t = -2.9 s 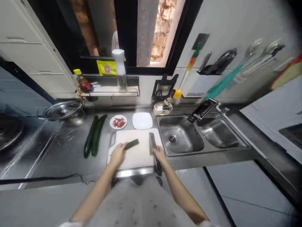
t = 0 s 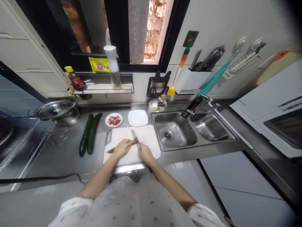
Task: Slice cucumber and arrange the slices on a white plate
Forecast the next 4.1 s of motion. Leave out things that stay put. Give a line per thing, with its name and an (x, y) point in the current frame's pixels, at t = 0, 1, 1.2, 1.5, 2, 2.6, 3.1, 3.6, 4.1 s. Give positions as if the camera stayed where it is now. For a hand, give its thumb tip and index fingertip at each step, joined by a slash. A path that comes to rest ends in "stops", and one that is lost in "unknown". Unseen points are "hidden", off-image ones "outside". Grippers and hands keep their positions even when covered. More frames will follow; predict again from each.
kitchen knife with black handle: (138, 143) (140, 149) (139, 146) (138, 145) (140, 150) (138, 147) (138, 144) (138, 144) (136, 142)
right hand: (141, 147)/(139, 145) (144, 153)/(141, 151) (143, 151)/(140, 148) (142, 149)/(139, 146) (144, 155)/(142, 152) (142, 150)/(140, 148) (141, 149)/(139, 146) (141, 149)/(139, 146) (140, 146)/(138, 143)

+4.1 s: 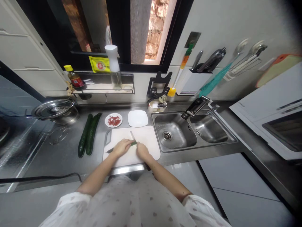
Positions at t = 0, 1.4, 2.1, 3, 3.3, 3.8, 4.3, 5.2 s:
kitchen knife with black handle: (136, 143) (136, 143) (137, 145) (137, 147) (139, 150) (142, 148) (142, 144) (140, 150)
thin round cucumber slice: hidden hidden hidden hidden hidden hidden (137, 140) (130, 141)
left hand: (130, 144)/(135, 141) (130, 144)/(134, 141) (130, 144)/(134, 141) (130, 145)/(134, 141) (130, 144)/(134, 141) (130, 144)/(133, 140) (127, 142)/(128, 141) (131, 143)/(131, 142)
right hand: (140, 147)/(138, 144) (139, 148)/(137, 145) (139, 150)/(138, 147) (140, 151)/(138, 148) (143, 155)/(141, 153) (146, 152)/(144, 150) (148, 148)/(144, 142) (143, 150)/(140, 146)

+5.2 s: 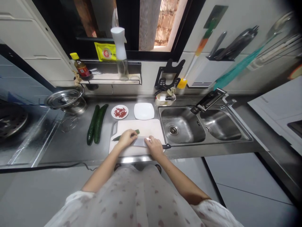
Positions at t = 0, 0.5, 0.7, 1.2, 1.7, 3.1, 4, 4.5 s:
kitchen knife with black handle: (145, 143) (148, 140) (149, 140) (149, 138) (150, 138) (145, 136) (143, 136) (144, 139)
thin round cucumber slice: (135, 134) (121, 124) (120, 123) (120, 123) hidden (120, 123) stops
left hand: (137, 136)/(137, 135) (122, 124)/(121, 123) (120, 123)/(120, 122) (119, 122)/(120, 121) (121, 121)/(121, 120) (136, 139)/(140, 134) stops
right hand: (149, 143)/(145, 139) (155, 144)/(151, 138) (155, 143)/(151, 138) (156, 143)/(152, 137) (156, 143)/(153, 137) (147, 139)/(145, 138) (145, 138)/(145, 137) (147, 143)/(146, 141)

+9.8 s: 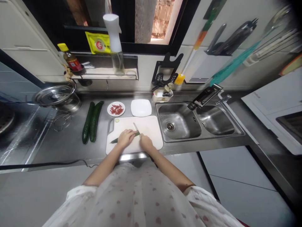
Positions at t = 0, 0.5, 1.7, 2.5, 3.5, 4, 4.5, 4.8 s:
kitchen knife with black handle: (140, 134) (141, 137) (142, 138) (145, 134) (144, 137) (148, 136) (150, 132) (147, 129)
thin round cucumber slice: hidden hidden hidden (142, 130) (118, 122) stops
left hand: (134, 135)/(137, 132) (135, 135)/(138, 132) (135, 135)/(138, 132) (128, 131)/(131, 130) (121, 123)/(120, 123) (118, 120)/(117, 118) (116, 121)/(117, 119) (127, 131)/(128, 130)
right hand: (143, 139)/(141, 136) (145, 143)/(143, 141) (146, 144)/(144, 141) (152, 137)/(147, 132) (150, 140)/(147, 135) (154, 140)/(151, 134) (154, 136)/(152, 132) (150, 133)/(148, 133)

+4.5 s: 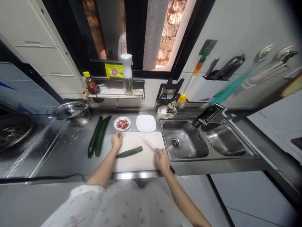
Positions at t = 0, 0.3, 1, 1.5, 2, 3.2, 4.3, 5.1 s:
kitchen knife with black handle: (154, 149) (151, 146) (146, 150) (145, 150) (145, 150) (144, 149) (143, 148) (142, 147)
left hand: (121, 136)/(122, 134) (131, 147)/(132, 146) (139, 152)/(142, 149) stops
right hand: (159, 153)/(156, 149) (154, 150)/(152, 150) (149, 154)/(147, 153) (148, 155)/(147, 153) (147, 154)/(146, 153) (148, 154)/(146, 152) (146, 152)/(144, 150) (145, 150)/(144, 149)

